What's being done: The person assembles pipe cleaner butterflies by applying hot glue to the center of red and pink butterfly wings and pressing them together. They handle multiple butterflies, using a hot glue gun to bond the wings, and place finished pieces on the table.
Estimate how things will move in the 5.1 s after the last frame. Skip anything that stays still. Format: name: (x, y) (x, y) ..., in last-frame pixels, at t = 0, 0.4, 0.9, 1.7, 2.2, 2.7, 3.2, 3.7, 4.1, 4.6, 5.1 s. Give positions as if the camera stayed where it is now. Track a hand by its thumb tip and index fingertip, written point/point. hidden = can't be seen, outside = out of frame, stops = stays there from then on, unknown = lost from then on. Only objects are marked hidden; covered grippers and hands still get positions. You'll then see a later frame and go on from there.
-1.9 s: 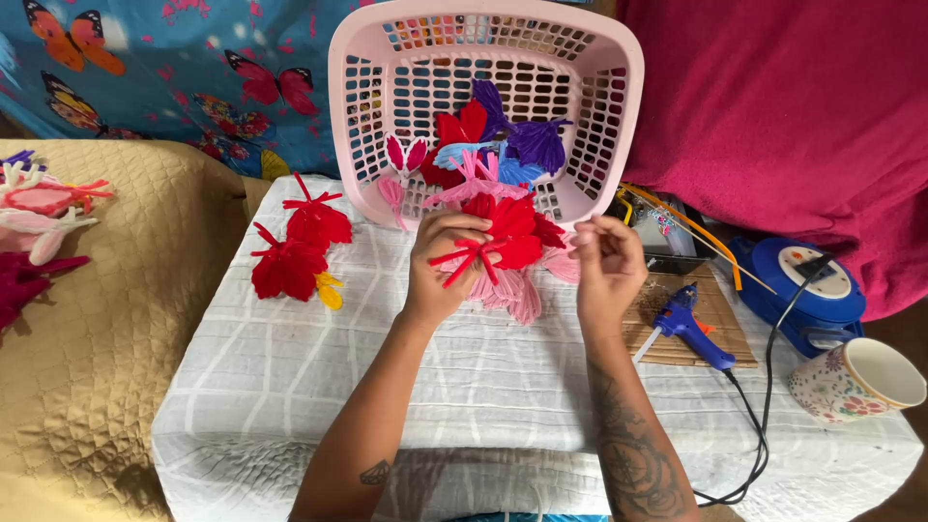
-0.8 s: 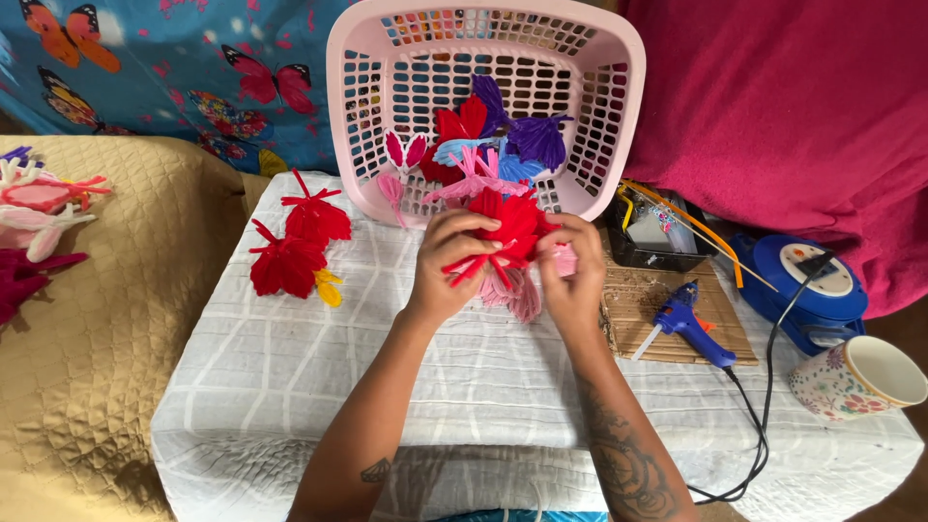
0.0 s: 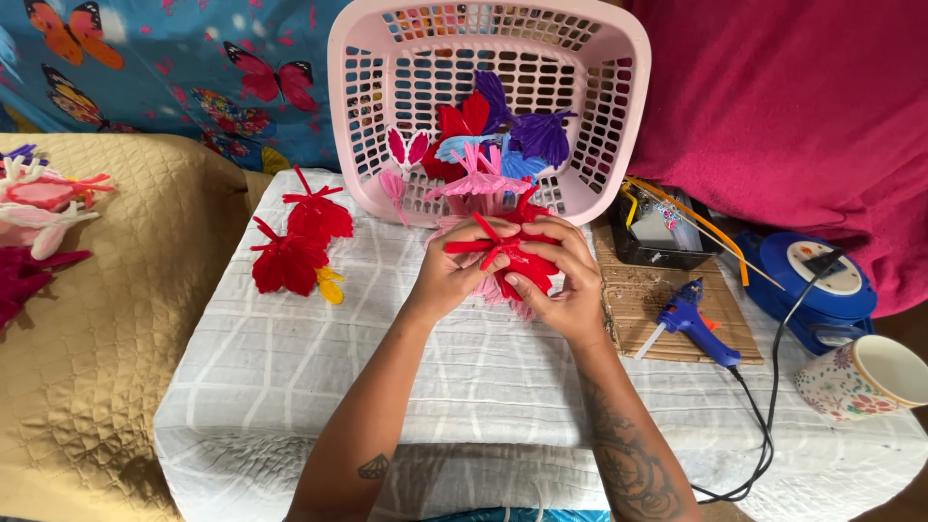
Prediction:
red pipe cleaner butterfly: (522, 264) (485, 259) (478, 235) (365, 235) (371, 238) (357, 239) stops
red pipe cleaner butterfly: (525, 212) (525, 212) (525, 212) (525, 212) (510, 223) (575, 204) (519, 228) (518, 255) (520, 264) (511, 265) (516, 272)
blue hot glue gun: (686, 315) (686, 315) (686, 315) (686, 315) (686, 315) (686, 315) (678, 314) (682, 312) (719, 296) (631, 239) (602, 247)
left hand: (513, 256)/(513, 236) (480, 225)/(486, 231) (448, 199)/(465, 203) (367, 216)/(348, 192) (381, 209)/(343, 178) (460, 231)/(466, 223) (530, 235)/(516, 216) (513, 233)/(516, 236) (517, 242)/(516, 231) (513, 238)/(509, 224) (521, 244)/(517, 229)
right hand: (503, 276)/(519, 245) (589, 258)/(557, 225) (563, 244)/(548, 221) (554, 234)/(556, 218) (525, 251)/(526, 230) (629, 219)/(631, 216) (654, 308)/(670, 287) (690, 341)/(701, 323) (700, 311)/(731, 303) (629, 252)/(600, 250) (608, 249)/(584, 254)

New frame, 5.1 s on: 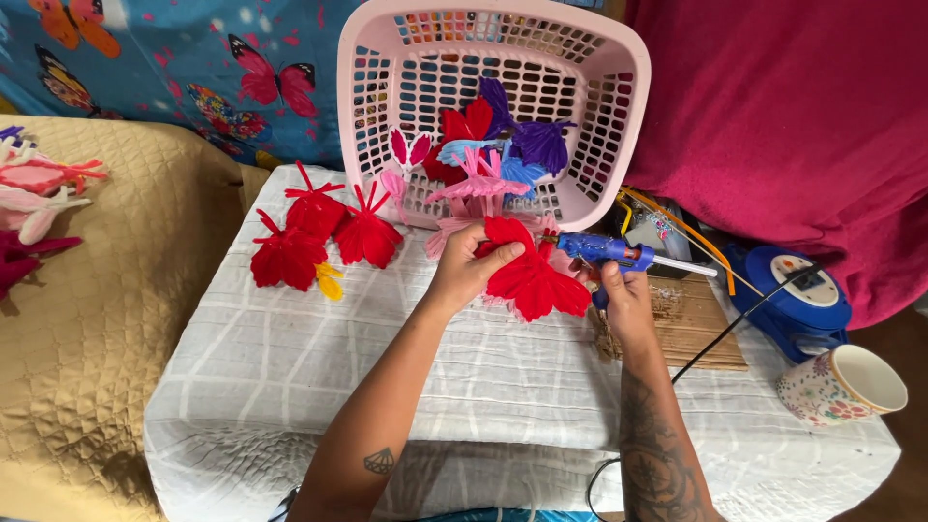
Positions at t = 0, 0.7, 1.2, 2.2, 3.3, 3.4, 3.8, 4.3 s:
left hand: (528, 247)/(523, 232) (530, 248)/(526, 237) (527, 246)/(523, 235) (523, 243)/(518, 228) (512, 237)/(508, 225) stops
right hand: (610, 255)/(585, 259) (600, 252)/(581, 273) (604, 256)/(586, 275) stops

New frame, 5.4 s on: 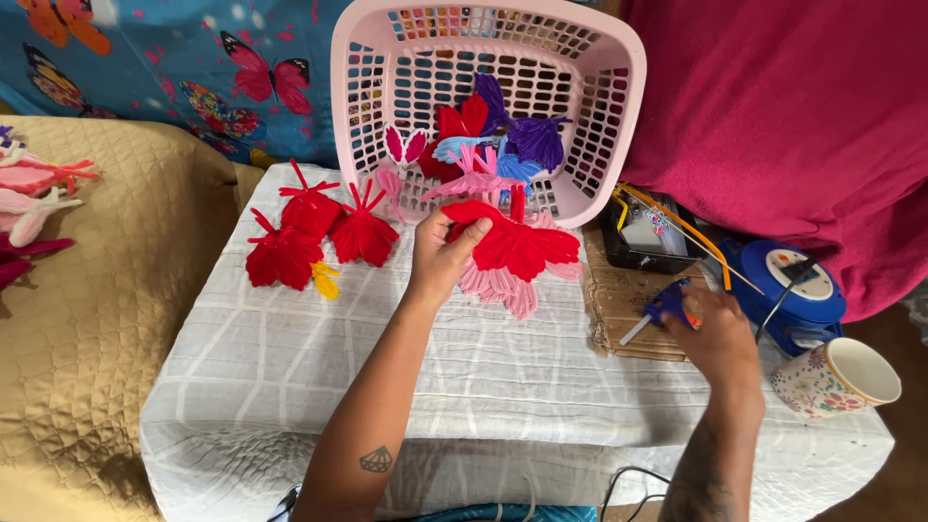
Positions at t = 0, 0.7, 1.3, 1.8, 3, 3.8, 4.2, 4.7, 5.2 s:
red pipe cleaner butterfly: (513, 241) (527, 232) (532, 244) (529, 243) (526, 255) stops
left hand: (487, 220)/(488, 212) (510, 242)/(506, 230) (516, 249)/(523, 243) (518, 243)/(516, 230) (518, 248)/(524, 246) stops
right hand: (667, 320)/(686, 287) (544, 235)/(554, 224) (537, 245)/(551, 236) (540, 243)/(553, 230) (534, 250)/(532, 243) (534, 252)/(529, 245) (534, 252)/(527, 245) (531, 254)/(529, 256) (531, 256)/(526, 256)

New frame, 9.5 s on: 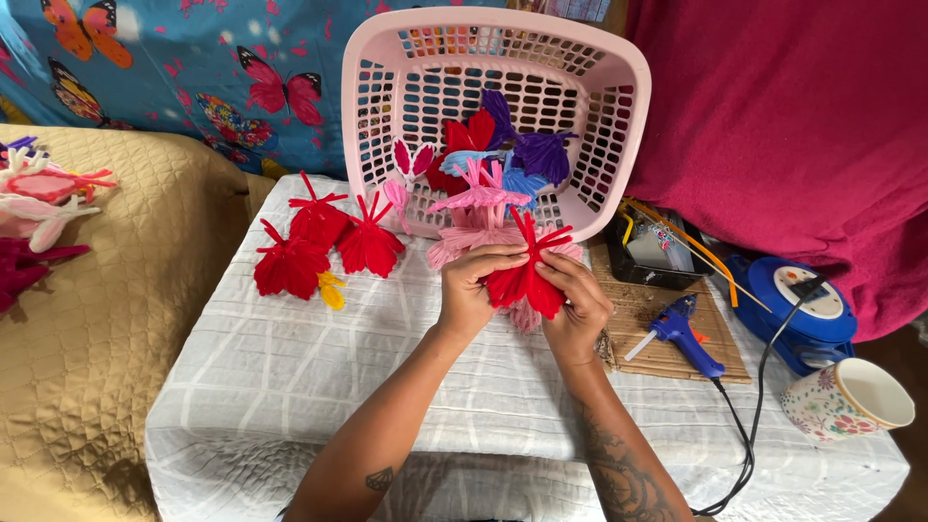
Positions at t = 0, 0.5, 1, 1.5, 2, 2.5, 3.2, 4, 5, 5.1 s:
red pipe cleaner butterfly: (529, 274) (530, 274) (533, 261) (529, 236) (529, 249) stops
left hand: (532, 269)/(527, 262) (529, 270)/(528, 264) (531, 250)/(534, 246) (525, 228)/(528, 221) (529, 239)/(532, 234) (528, 242)/(531, 238) stops
right hand: (532, 270)/(532, 269) (532, 269)/(533, 268) (536, 252)/(537, 248) (530, 228)/(533, 226) (536, 239)/(536, 237) stops

